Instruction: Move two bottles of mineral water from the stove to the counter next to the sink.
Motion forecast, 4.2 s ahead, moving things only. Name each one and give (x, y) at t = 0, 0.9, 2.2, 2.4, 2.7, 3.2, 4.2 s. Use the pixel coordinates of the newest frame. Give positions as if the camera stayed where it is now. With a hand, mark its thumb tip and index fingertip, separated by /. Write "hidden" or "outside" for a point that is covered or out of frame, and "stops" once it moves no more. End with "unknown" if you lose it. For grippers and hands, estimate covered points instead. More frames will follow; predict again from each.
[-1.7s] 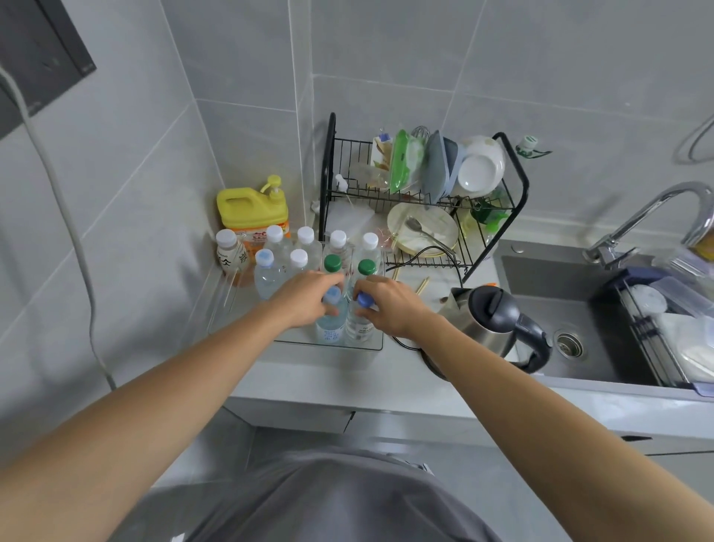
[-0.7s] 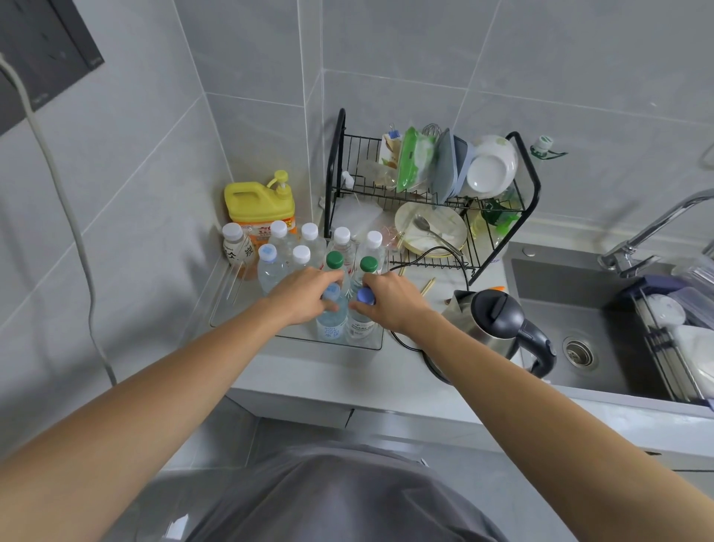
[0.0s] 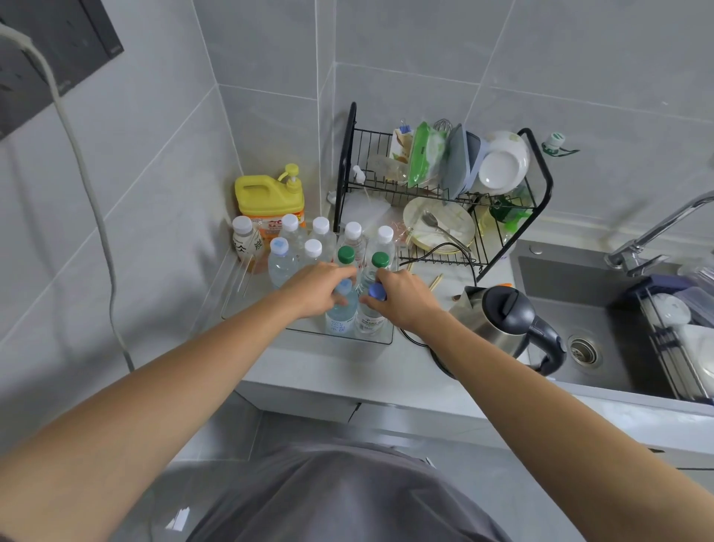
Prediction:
left hand: (344, 302)/(347, 286) (347, 300)/(345, 273) outside outside unknown
right hand: (363, 297)/(384, 292) (360, 294)/(381, 283) outside unknown

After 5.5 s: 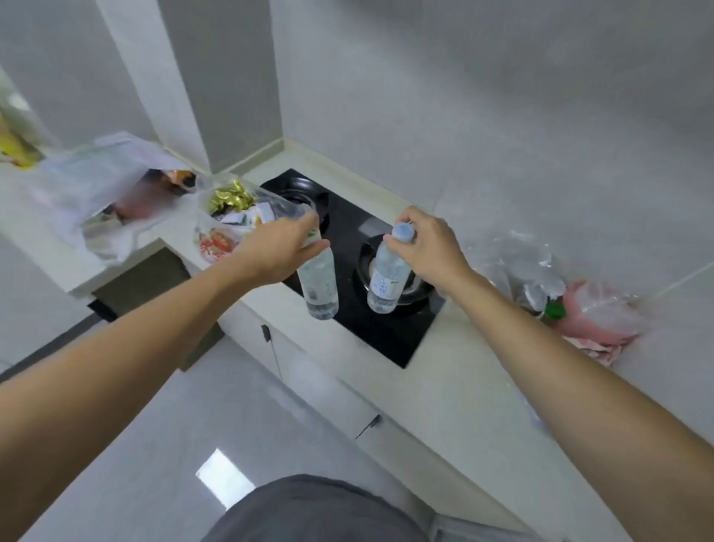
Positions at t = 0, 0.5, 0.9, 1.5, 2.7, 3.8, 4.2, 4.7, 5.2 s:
water bottle with white and green cap: (318, 275) outside outside outside hidden outside outside outside outside
water bottle with pale blue cap and white label: (389, 272) (6, 218) outside outside hidden outside outside outside outside
left hand: (328, 239)/(311, 236) outside outside unknown
right hand: (387, 239)/(399, 238) outside outside outside unknown

